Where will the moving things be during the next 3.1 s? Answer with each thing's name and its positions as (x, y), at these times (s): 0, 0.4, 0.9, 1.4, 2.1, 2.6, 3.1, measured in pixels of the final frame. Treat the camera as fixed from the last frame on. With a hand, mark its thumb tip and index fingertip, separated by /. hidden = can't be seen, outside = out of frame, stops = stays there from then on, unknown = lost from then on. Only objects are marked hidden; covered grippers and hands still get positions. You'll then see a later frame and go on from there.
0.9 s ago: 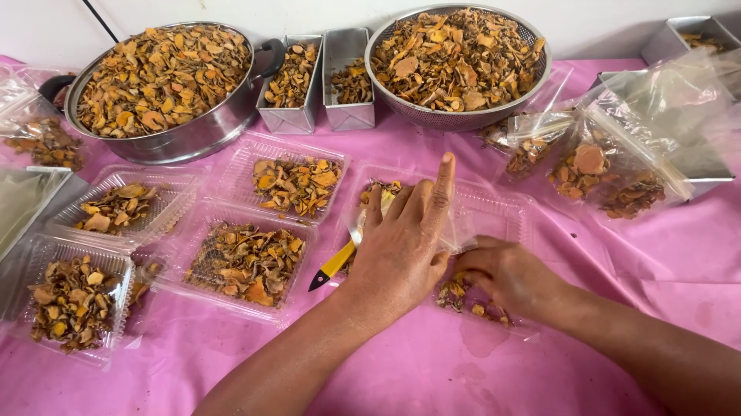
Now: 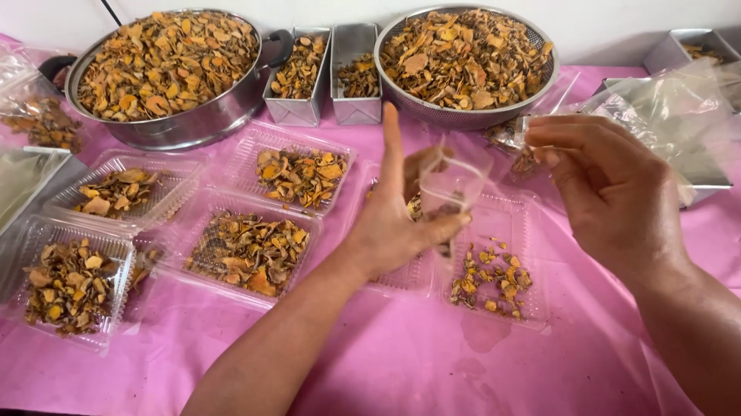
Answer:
small clear zip bag: (447, 202) (447, 189) (455, 206) (462, 216) (467, 220) (460, 223) (463, 214)
pinch of dried turmeric slices: (492, 275) (487, 276) (482, 291) (476, 275) (487, 262) (483, 202) (478, 217)
left hand: (463, 216)/(383, 105) (465, 218)/(387, 105) (465, 242)/(437, 131) (465, 250)/(456, 145) (471, 257)/(447, 144) (467, 248)/(464, 172) (468, 244)/(466, 175)
right hand: (544, 160)/(525, 143) (507, 282)/(484, 262) (469, 290)/(456, 281) (478, 288)/(464, 264) (500, 263)/(485, 254) (478, 207)/(473, 193) (519, 191)/(489, 188)

